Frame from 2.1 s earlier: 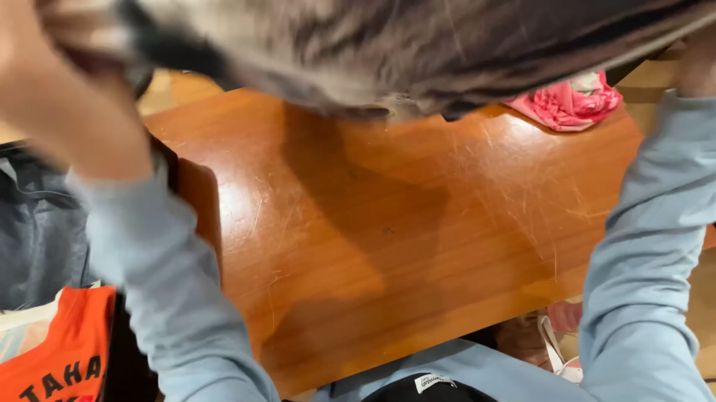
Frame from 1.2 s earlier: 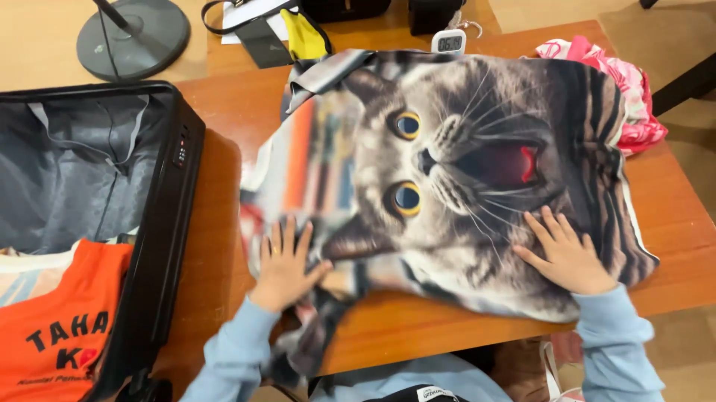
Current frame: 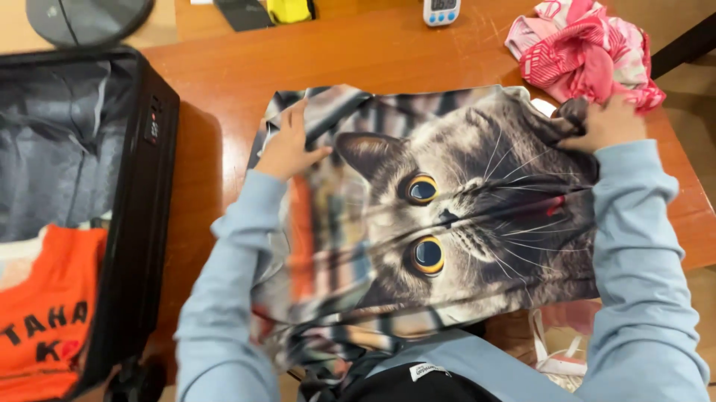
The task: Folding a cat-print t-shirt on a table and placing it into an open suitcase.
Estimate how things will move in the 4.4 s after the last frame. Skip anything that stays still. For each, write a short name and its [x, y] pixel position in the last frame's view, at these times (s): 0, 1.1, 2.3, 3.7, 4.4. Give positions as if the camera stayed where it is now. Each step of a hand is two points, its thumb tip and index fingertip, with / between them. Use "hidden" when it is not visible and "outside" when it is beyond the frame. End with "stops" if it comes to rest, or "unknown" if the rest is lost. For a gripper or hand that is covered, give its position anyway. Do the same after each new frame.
cat-print t-shirt: [436, 212] [416, 165] [432, 200] [435, 198] [418, 163]
left hand: [327, 156]/[301, 111] [154, 318]/[170, 267] [298, 144]/[297, 139] [302, 166]/[308, 136] [242, 69]/[218, 58]
right hand: [559, 142]/[594, 109] [675, 170]/[658, 146] [540, 144]/[541, 128] [565, 38]/[583, 14] [568, 38]/[578, 17]

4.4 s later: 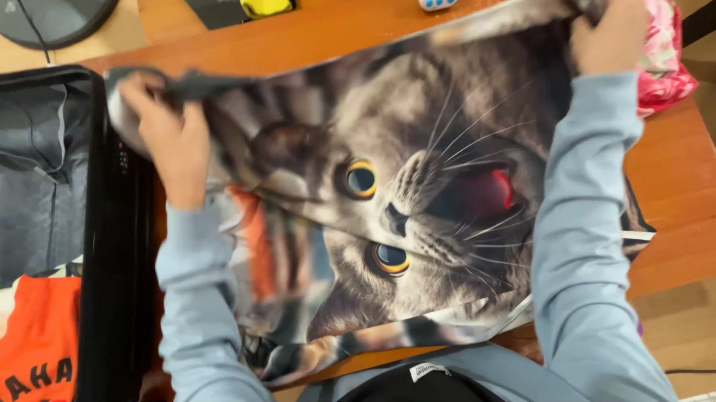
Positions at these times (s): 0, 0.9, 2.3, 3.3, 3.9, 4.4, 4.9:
cat-print t-shirt: [408, 190] [405, 185] [407, 187] [396, 176] [393, 196] [400, 199] [406, 193]
left hand: [194, 95]/[162, 86] [238, 73]/[180, 34] [252, 26]/[244, 30] [329, 172]/[310, 130] [357, 375]/[342, 302] [266, 399]/[279, 357] [226, 361]/[221, 342]
right hand: [583, 31]/[597, 5] [487, 44]/[510, 12] [483, 47]/[504, 22] [522, 201]/[533, 153] [609, 238]/[627, 213] [674, 278]/[687, 275] [650, 301]/[678, 287]

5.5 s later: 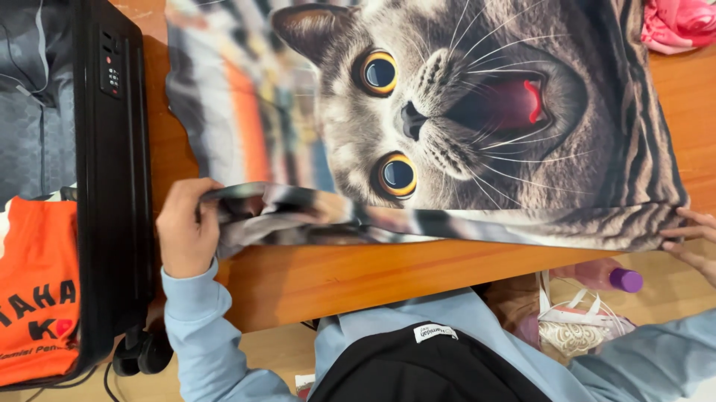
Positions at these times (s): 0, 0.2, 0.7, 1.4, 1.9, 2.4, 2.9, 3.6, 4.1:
cat-print t-shirt: [414, 117] [415, 115] [418, 118] [409, 94] [408, 99] [409, 126] stops
left hand: [214, 198]/[216, 182] [219, 181]/[202, 169] [264, 231]/[252, 208] [232, 157]/[179, 123] [228, 214]/[206, 206] [206, 276]/[199, 266] [309, 210]/[302, 174] [370, 199]/[369, 160] [316, 187]/[318, 181]
right hand: [663, 246]/[665, 237] [644, 260]/[656, 216] [668, 243]/[662, 231] [664, 131]/[696, 111] [680, 155]/[706, 134] [683, 177]/[683, 166] [658, 146]/[667, 120] [668, 157]/[667, 141] [676, 134]/[683, 114]

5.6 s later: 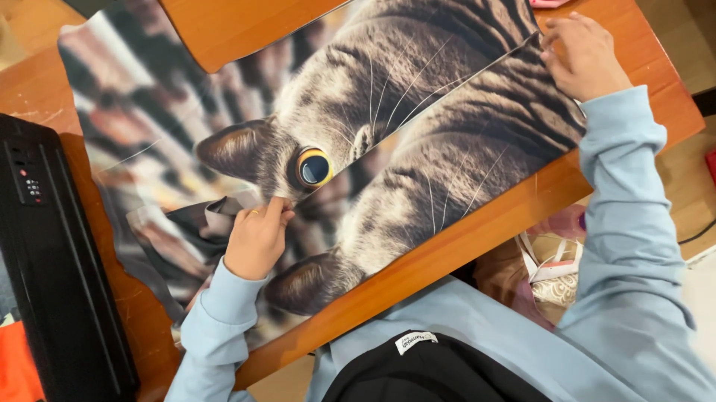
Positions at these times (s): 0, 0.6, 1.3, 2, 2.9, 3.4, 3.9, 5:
cat-print t-shirt: [336, 156] [345, 158] [331, 149] [340, 149] [336, 153] [336, 150] [340, 155] [345, 145]
left hand: [289, 214]/[285, 209] [292, 225]/[291, 213] [341, 280]/[339, 268] [364, 265]/[360, 217] [394, 248]/[406, 198] [389, 269]/[405, 215] [388, 280]/[402, 223] [326, 201]/[312, 151]
right hand: [539, 59]/[544, 45] [664, 46]/[666, 47] [599, 107]/[602, 87] [496, 118]/[506, 82] [424, 161]/[423, 119] [510, 91]/[520, 55] [469, 158]/[469, 123] [512, 97]/[529, 56]

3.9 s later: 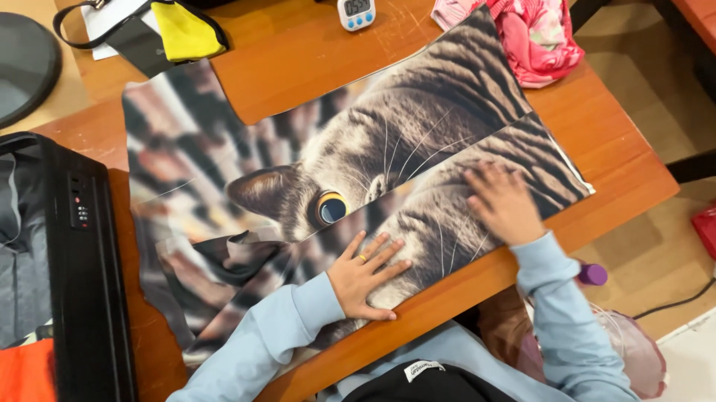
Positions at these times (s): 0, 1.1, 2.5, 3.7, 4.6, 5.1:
cat-print t-shirt: [352, 195] [357, 187] [359, 208] [359, 213] [359, 214] [354, 217]
left hand: [394, 316]/[408, 260] [339, 236]/[329, 191] [351, 302]/[357, 275] [295, 276]/[303, 267] [395, 331]/[407, 281] [389, 357]/[412, 305]
right hand: [470, 203]/[469, 173] [507, 151]/[520, 119] [504, 87]/[507, 60] [571, 142]/[571, 128] [480, 196]/[483, 161] [458, 222]/[460, 190]

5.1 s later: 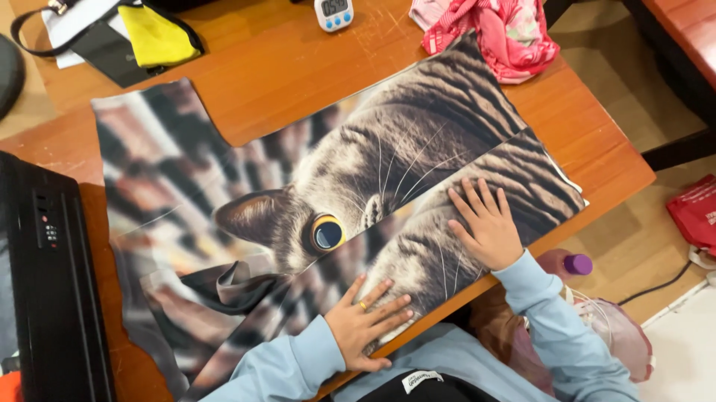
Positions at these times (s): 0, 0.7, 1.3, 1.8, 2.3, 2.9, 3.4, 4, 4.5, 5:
cat-print t-shirt: [347, 223] [343, 222] [345, 222] [354, 227] [355, 225] [356, 236] [359, 245] [358, 234] [347, 219] [357, 221]
left hand: [388, 364]/[409, 310] [385, 362]/[412, 324] [385, 364]/[409, 316] [248, 149]/[259, 118] [193, 143]/[183, 139] [244, 241]/[228, 227] [271, 296]/[238, 268] [327, 240]/[320, 187] [350, 299]/[334, 267] [295, 342]/[283, 308]
right hand: [451, 224]/[452, 191] [488, 178]/[509, 145] [538, 149]/[579, 122] [477, 49]/[466, 29] [479, 67]/[492, 60] [509, 104]/[514, 96] [539, 135]/[530, 134] [441, 122]/[444, 91] [529, 132]/[543, 121] [578, 183]/[587, 183]

